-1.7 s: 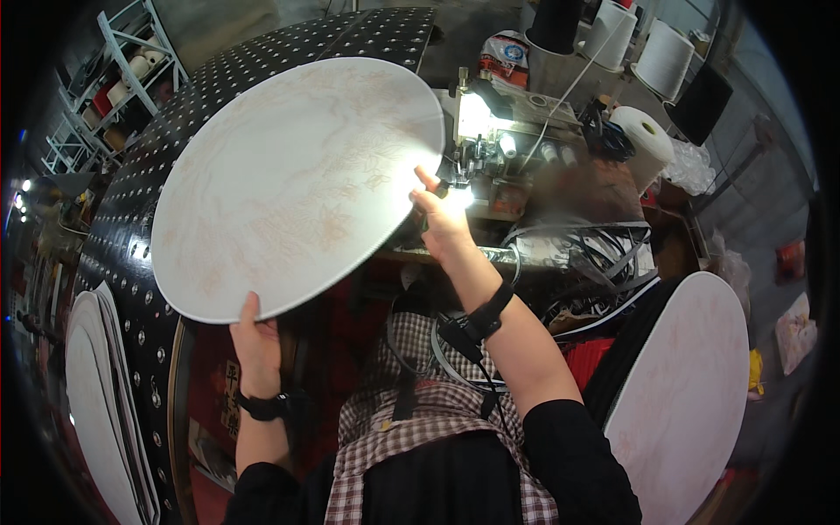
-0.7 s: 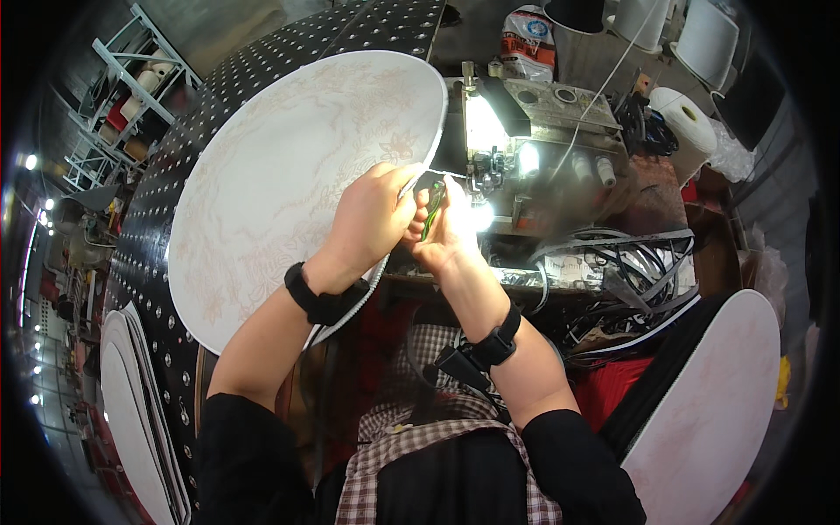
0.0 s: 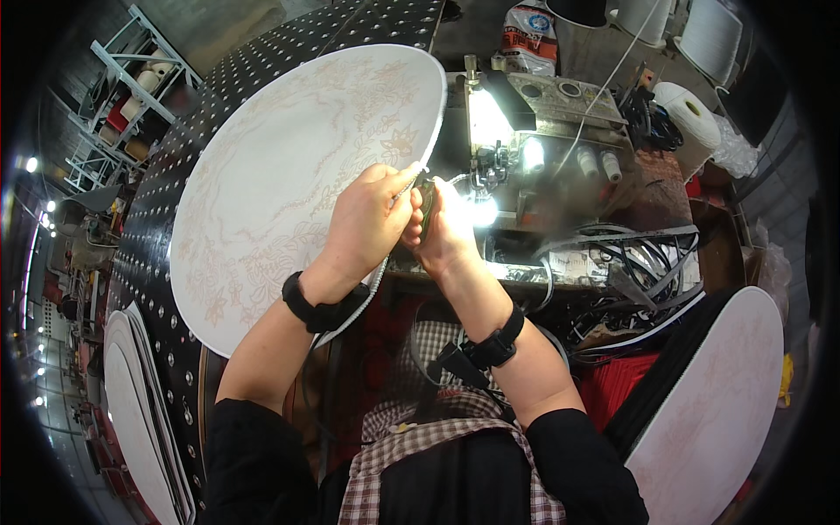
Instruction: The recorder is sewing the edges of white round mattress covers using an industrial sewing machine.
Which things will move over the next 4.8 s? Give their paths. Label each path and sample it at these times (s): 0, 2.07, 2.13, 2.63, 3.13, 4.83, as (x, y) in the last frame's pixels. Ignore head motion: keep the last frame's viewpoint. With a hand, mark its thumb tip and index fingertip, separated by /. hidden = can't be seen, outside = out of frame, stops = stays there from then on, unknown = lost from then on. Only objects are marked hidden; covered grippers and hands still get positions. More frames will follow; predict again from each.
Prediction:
white round floral mattress cover: (299, 186) (732, 447) (725, 458) (698, 485) (695, 449) (695, 449)
white round floral mattress cover: (139, 420) (139, 420) (139, 420) (139, 420) (139, 420) (300, 264)
green and black thread snips: (427, 207) hidden hidden hidden hidden (459, 249)
left hand: (404, 198)/(420, 170) (662, 391)/(671, 378) (655, 402)/(664, 394) (663, 408)/(667, 382) (538, 357)/(544, 336) (195, 435)/(215, 397)

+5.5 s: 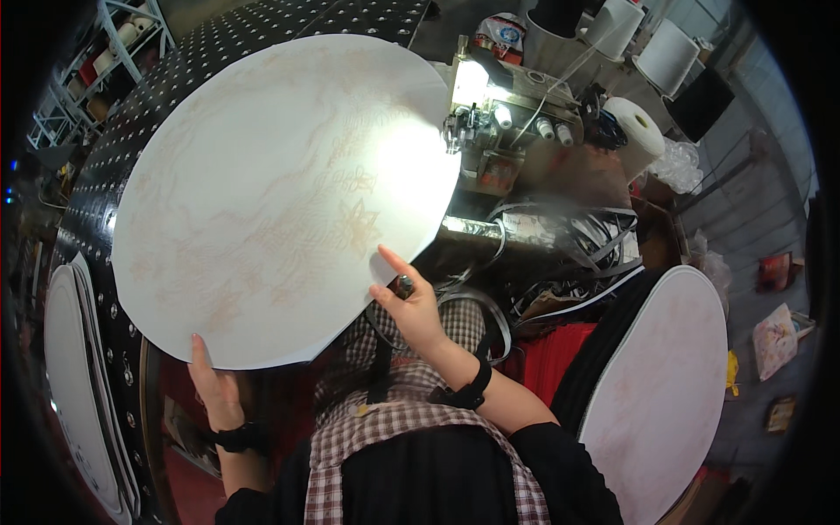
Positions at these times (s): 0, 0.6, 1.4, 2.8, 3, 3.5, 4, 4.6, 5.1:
green and black thread snips: (404, 285) (418, 274) (417, 260) (431, 245) (403, 269) (407, 264) (407, 264) (414, 267) (410, 271)
left hand: (194, 336)/(194, 320) (213, 340)/(217, 324) (222, 337)/(224, 326) (205, 332)/(208, 324) (229, 337)/(231, 328) (247, 335)/(247, 329) (253, 337)/(250, 325) (254, 343)/(254, 332) (260, 342)/(258, 328)
right hand: (373, 292)/(379, 257) (388, 275)/(400, 238) (392, 262)/(412, 219) (407, 244)/(425, 207) (385, 271)/(401, 225) (388, 267)/(404, 224) (389, 264)/(405, 222) (389, 273)/(402, 232) (384, 280)/(400, 236)

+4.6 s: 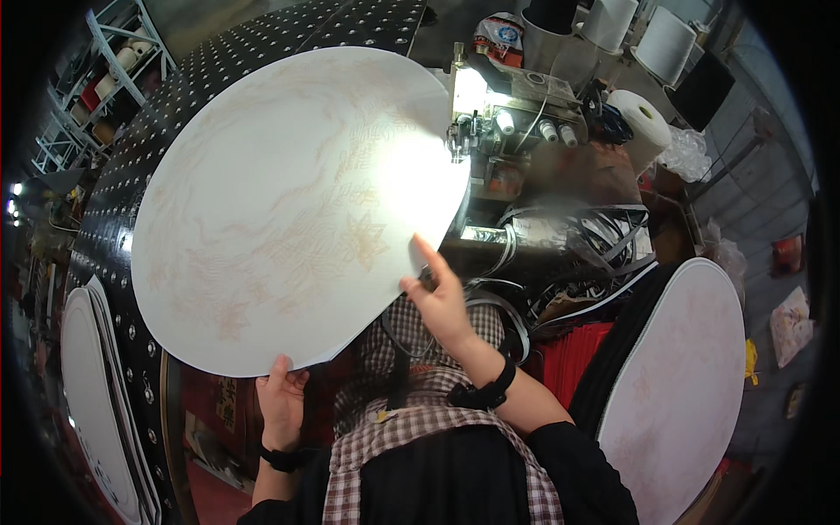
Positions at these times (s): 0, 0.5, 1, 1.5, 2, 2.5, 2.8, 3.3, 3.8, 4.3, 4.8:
white round floral mattress cover: (294, 207) (298, 207) (269, 220) (256, 236) (295, 206) (301, 202) (301, 200) (299, 200) stops
green and black thread snips: (428, 278) (424, 282) (458, 261) (482, 216) (458, 230) (448, 250) (429, 270) (446, 246) (468, 276) (417, 273) (436, 237)
left hand: (274, 358)/(273, 347) (279, 357)/(277, 343) (297, 344)/(298, 330) (243, 346)/(252, 337) (228, 356)/(231, 344) (236, 346)/(240, 333) (274, 348)/(274, 335) (229, 347)/(238, 329) (260, 352)/(265, 349) (245, 330)/(251, 318) (270, 336)/(270, 324)
right hand: (404, 286)/(414, 244) (399, 292)/(413, 248) (434, 270)/(446, 231) (455, 221)/(465, 188) (434, 231)/(444, 199) (425, 251)/(438, 217) (405, 273)/(419, 233) (423, 248)/(435, 212) (441, 270)/(444, 247) (395, 274)/(393, 247) (415, 239)/(423, 208)

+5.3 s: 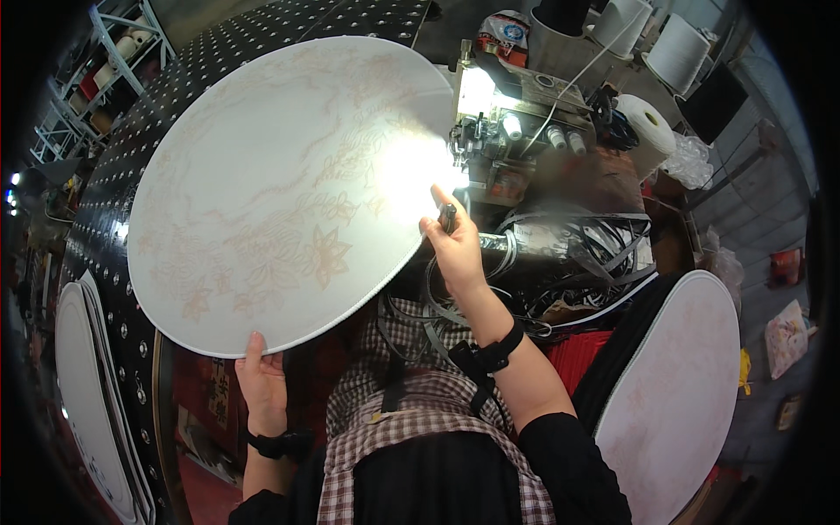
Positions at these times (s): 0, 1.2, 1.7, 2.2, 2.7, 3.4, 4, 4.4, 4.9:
white round floral mattress cover: (289, 192) (282, 177) (282, 148) (281, 143) (291, 139) (265, 158) (221, 188) (156, 202) (166, 235)
green and black thread snips: (448, 218) hidden (453, 177) (418, 176) (415, 171) (398, 140) (340, 164) (344, 245) hidden
left hand: (255, 334)/(252, 318) (242, 299)/(241, 287) (251, 232)/(228, 198) (395, 152)/(410, 131) (403, 154)/(417, 134) (368, 159)/(386, 134) (301, 200)/(308, 166) (120, 333)/(111, 305) (181, 368)/(164, 340)
right hand: (426, 218)/(437, 186) (406, 178)/(413, 150) (430, 181)/(429, 168) (444, 149)/(414, 165) (431, 151)/(416, 162) (399, 155)/(417, 126) (352, 193)/(357, 147) (316, 249)/(316, 257) (250, 287)/(230, 319)

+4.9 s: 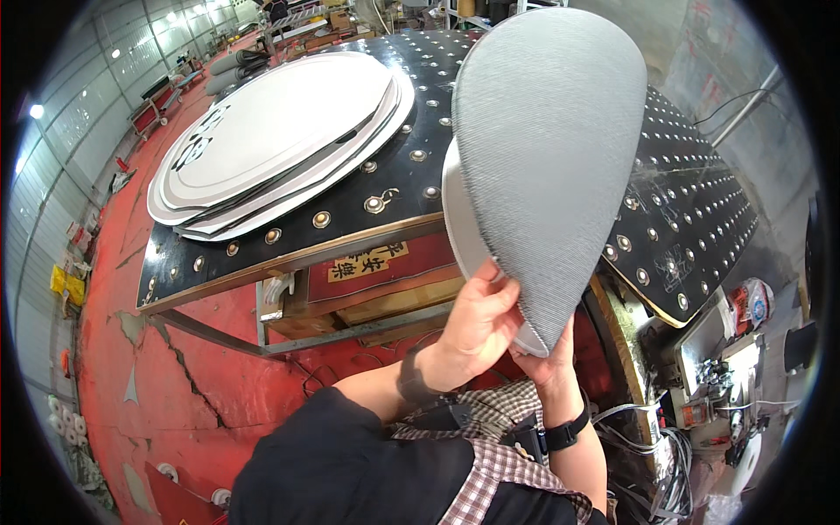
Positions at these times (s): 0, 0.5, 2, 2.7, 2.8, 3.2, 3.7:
white round floral mattress cover: (545, 177) (590, 204) (601, 213) (604, 214) (607, 205) stops
green and black thread snips: hidden hidden hidden (625, 341) (596, 388) (487, 165) (395, 148)
bunch of round panda-print covers: (273, 131) (269, 135) (274, 131) (268, 114) (278, 110) (267, 118) (251, 103)
left hand: (516, 280)/(523, 246) (343, 167)/(341, 140) (330, 167)/(338, 133) (302, 126)/(306, 115) (306, 128)/(309, 119) (279, 167)/(277, 159) (250, 137)/(251, 141)
right hand: (578, 297)/(528, 285) (614, 321)/(602, 314) (622, 329)/(620, 322) (628, 320)/(615, 324) (591, 351)/(579, 362) (468, 154)/(456, 163) (378, 143)/(384, 150)

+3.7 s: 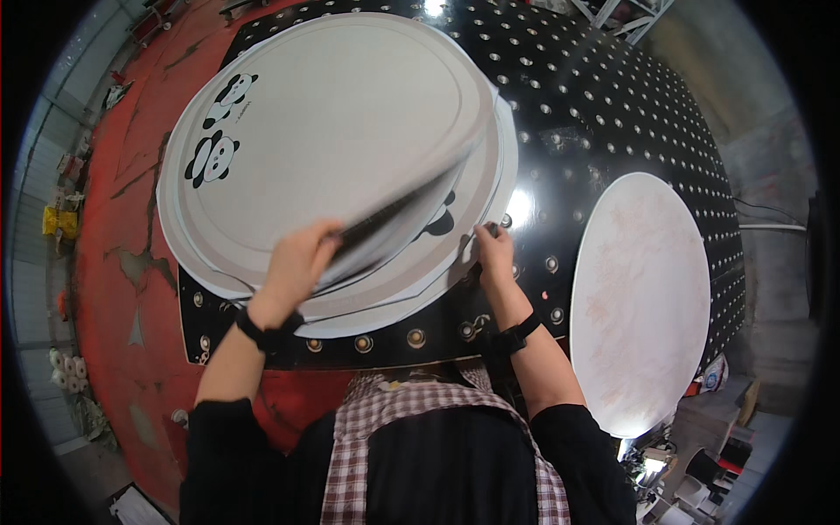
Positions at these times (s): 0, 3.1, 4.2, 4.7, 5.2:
white round floral mattress cover: (640, 302) (640, 302) (631, 320) (628, 440) outside
green and black thread snips: (492, 231) (663, 303) (629, 434) outside hidden
bunch of round panda-print covers: (322, 151) (270, 290) stops
white round floral mattress cover: hidden (404, 89) (348, 98) stops
left hand: (337, 239)/(334, 231) (209, 176)/(212, 165) (574, 210)/(566, 200) unknown
right hand: (477, 222)/(478, 221) (658, 301)/(658, 281) (632, 425)/(636, 421) (574, 518)/outside outside

